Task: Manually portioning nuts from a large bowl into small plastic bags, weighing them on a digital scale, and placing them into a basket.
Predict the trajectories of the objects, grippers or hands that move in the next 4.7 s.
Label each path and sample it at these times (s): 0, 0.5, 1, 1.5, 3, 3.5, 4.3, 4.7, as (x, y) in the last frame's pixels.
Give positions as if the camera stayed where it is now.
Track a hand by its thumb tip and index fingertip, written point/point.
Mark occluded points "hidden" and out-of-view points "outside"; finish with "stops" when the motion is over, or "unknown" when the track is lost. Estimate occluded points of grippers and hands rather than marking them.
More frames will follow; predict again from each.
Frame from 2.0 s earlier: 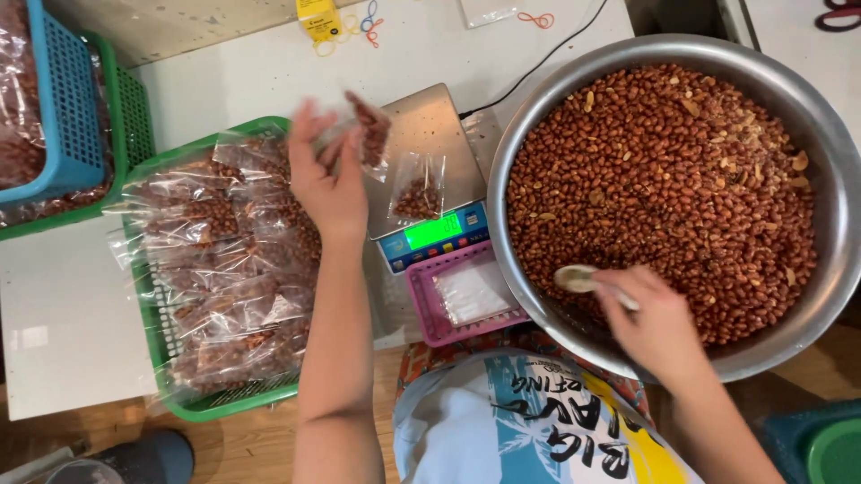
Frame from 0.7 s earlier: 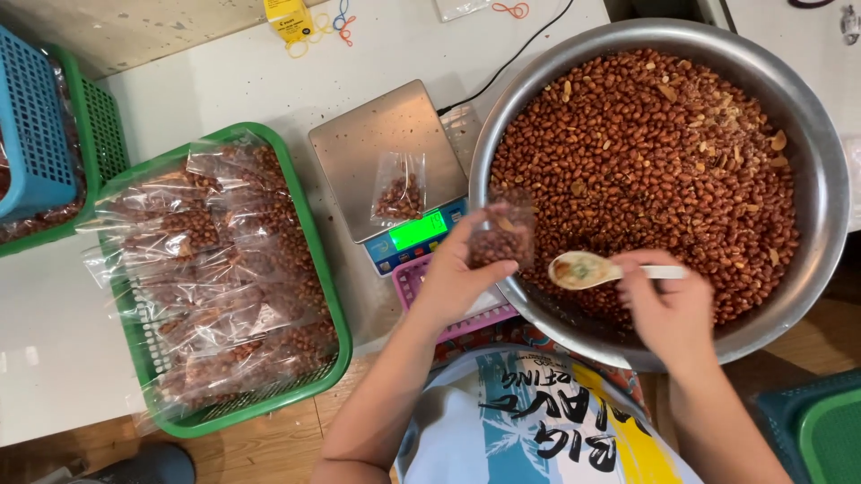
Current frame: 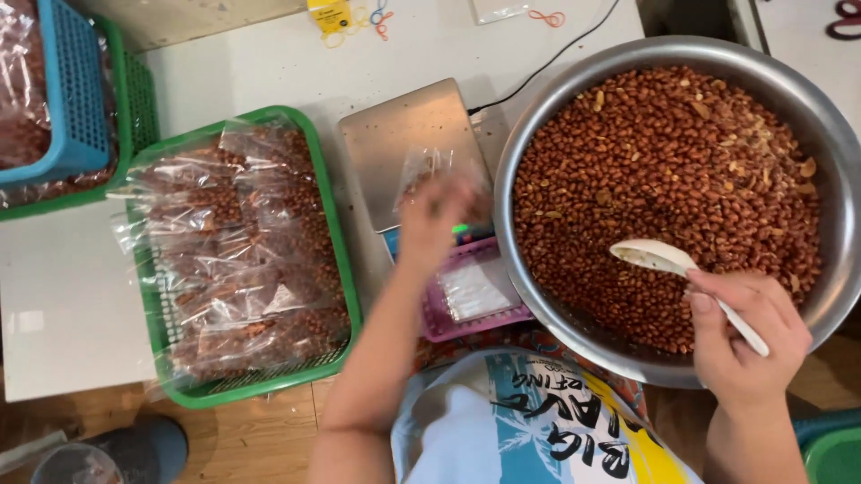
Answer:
white plastic spoon: (683, 269) (668, 279) (644, 281) (614, 290) (633, 249) (613, 271) (607, 276) (599, 283)
small clear bag of nuts: (464, 204) (427, 174) (427, 174) (427, 174) (427, 174) (427, 174) (427, 174) (551, 216)
small clear bag of nuts: (421, 179) (285, 139) (185, 186) hidden hidden hidden hidden hidden
small clear bag of nuts: hidden hidden hidden hidden (534, 263) (591, 262) (406, 145) (424, 179)
left hand: (467, 185)/(480, 186) (288, 167)/(296, 133) (244, 196)/(201, 181) (478, 294)/(470, 263) (516, 261)/(520, 257) (607, 298)/(611, 254) (405, 135)/(406, 120) (526, 199)/(526, 194)
right hand: (701, 289)/(698, 280) (678, 289)/(680, 275) (657, 284)/(657, 272) (613, 281)/(641, 300) (659, 248)/(643, 240) (627, 292)/(615, 276) (616, 287)/(610, 279) (615, 271)/(608, 275)

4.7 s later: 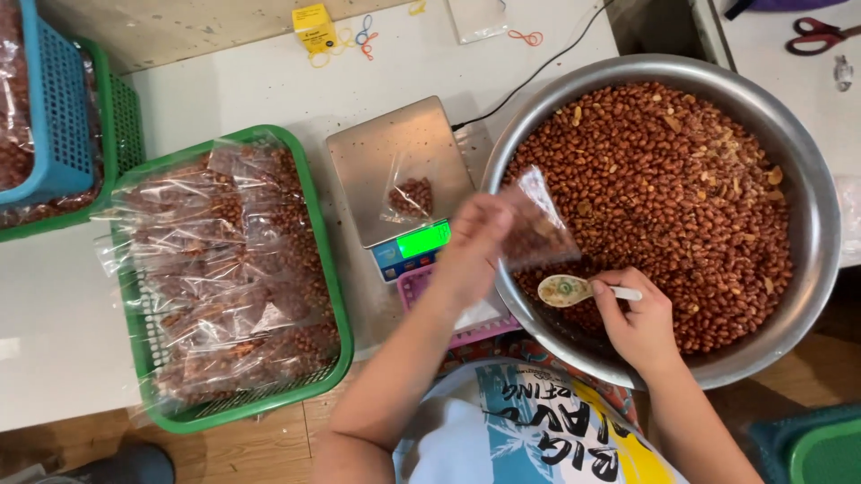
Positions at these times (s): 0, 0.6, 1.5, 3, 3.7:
white plastic spoon: (585, 289) (596, 315) (616, 309) (674, 274) (639, 283)
small clear bag of nuts: (535, 225) (572, 275) (546, 266) (408, 203) (408, 203)
small clear bag of nuts: (409, 192) (409, 192) (409, 192) (578, 283) (396, 172)
left hand: (510, 209)/(510, 204) (576, 285)/(586, 261) (548, 251)/(562, 267) (569, 313)/(584, 258) (405, 176)/(398, 163)
right hand: (600, 277)/(594, 282) (594, 295)/(584, 279) (618, 304)/(614, 272) (690, 294)/(686, 280) (659, 300)/(655, 292)

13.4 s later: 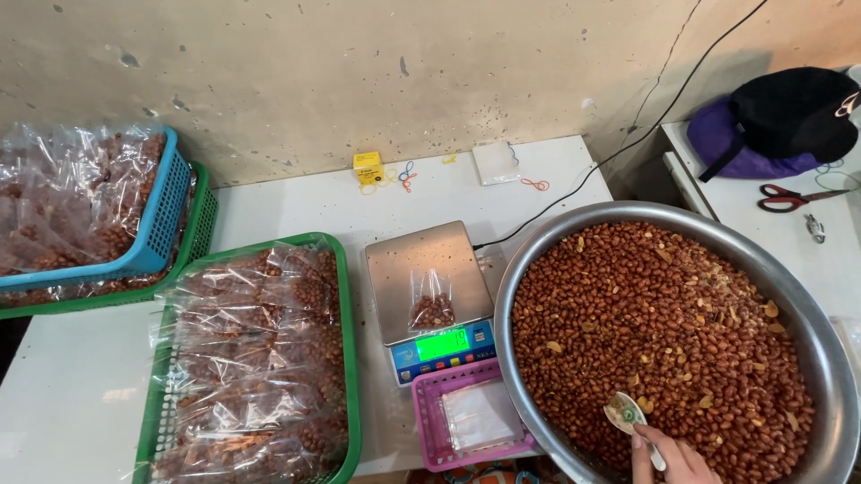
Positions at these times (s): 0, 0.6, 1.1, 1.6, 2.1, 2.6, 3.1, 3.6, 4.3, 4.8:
white plastic spoon: (634, 425) (632, 426) (627, 425) (728, 473) (614, 425) (586, 399) (602, 394) (634, 392) (673, 402) (639, 403)
small clear bag of nuts: (430, 304) (430, 304) (430, 304) (430, 304) (430, 304) (430, 304) (430, 304) (430, 304) (430, 304) (254, 307)
small clear bag of nuts: hidden hidden hidden hidden hidden hidden (461, 392) (561, 400) (427, 297) (424, 316)
right hand: (636, 430)/(633, 428) (632, 433)/(631, 432) (626, 441)/(626, 431) (744, 473)/(746, 482) (608, 409)/(614, 423) (600, 383)/(589, 388) (631, 391)/(614, 387) (659, 401)/(638, 386) (701, 422)/(690, 411) (643, 404)/(648, 397)

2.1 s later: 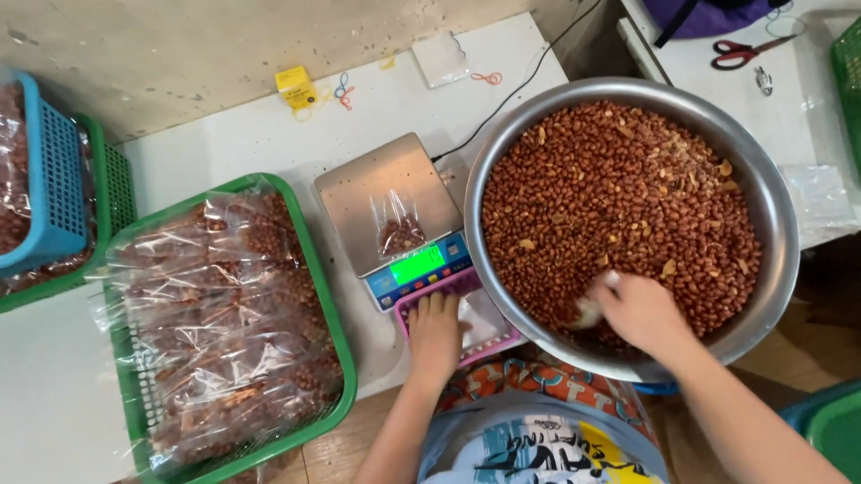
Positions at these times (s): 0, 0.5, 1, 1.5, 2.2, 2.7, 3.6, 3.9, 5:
white plastic spoon: (593, 304) (565, 287) (580, 279) (613, 271) (647, 272) (616, 280) (591, 278) (585, 278) (570, 284)
small clear bag of nuts: (398, 227) (398, 227) (398, 227) (398, 227) (398, 227) (207, 264) (152, 271) (170, 276) hidden
small clear bag of nuts: hidden hidden (448, 304) (546, 292) (396, 218) (397, 239) stops
left hand: (466, 331)/(455, 303) (442, 319)/(444, 309) (437, 308)/(446, 312) (540, 294)/(545, 285) (411, 208)/(420, 220) (227, 273)/(229, 254) (210, 250)/(214, 234) (220, 264)/(224, 249) (433, 312)/(446, 310)
right hand: (587, 291)/(592, 302) (577, 269)/(566, 276) (607, 270)/(590, 270) (637, 274)/(617, 264) (673, 285)/(663, 277) (621, 280)/(623, 273) (589, 283)/(596, 273) (585, 280)/(592, 274) (586, 272)/(573, 274)

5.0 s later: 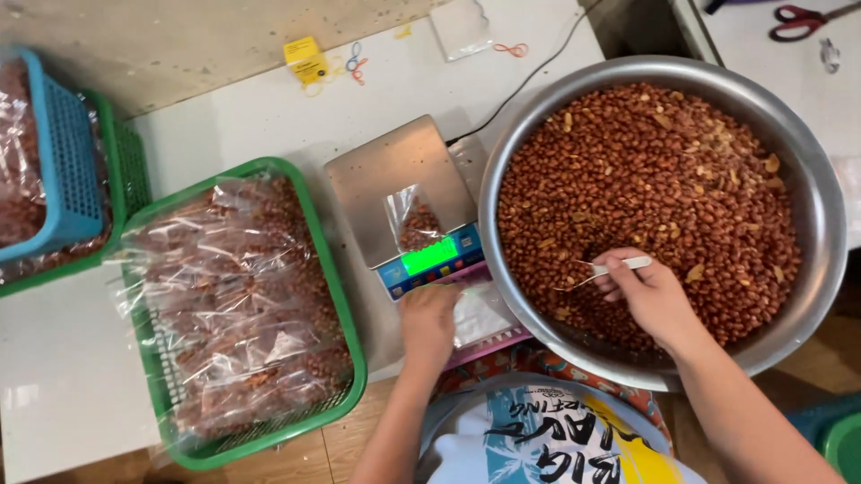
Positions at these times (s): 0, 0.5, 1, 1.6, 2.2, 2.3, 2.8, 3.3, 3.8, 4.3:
white plastic spoon: (596, 272) (663, 271) (651, 280) (580, 288) (579, 292) (584, 293) (579, 296) (698, 274) (697, 271) (587, 291)
small clear bag of nuts: (414, 219) (414, 219) (414, 219) (414, 219) (454, 213) (465, 227) (469, 246) (575, 282) (445, 231) (413, 227)
small clear bag of nuts: hidden (556, 278) (594, 277) (377, 192) (405, 220) (405, 220) (405, 220) (405, 220) (405, 220) (387, 162)
left hand: (450, 295)/(463, 293) (538, 290)/(538, 287) (617, 306)/(614, 258) (404, 191)/(388, 184) (464, 236)/(425, 199) (476, 248)/(446, 207) (489, 267)/(458, 220) (570, 320)/(577, 261) (451, 222)/(463, 238) (366, 171)/(307, 140)
right hand: (614, 260)/(599, 261) (701, 270)/(678, 265) (662, 303)/(647, 291) (587, 294)/(584, 286) (595, 287)/(583, 283) (601, 287)/(589, 285) (591, 290)/(581, 285) (731, 287)/(716, 273) (716, 296)/(708, 288) (602, 293)/(594, 285)

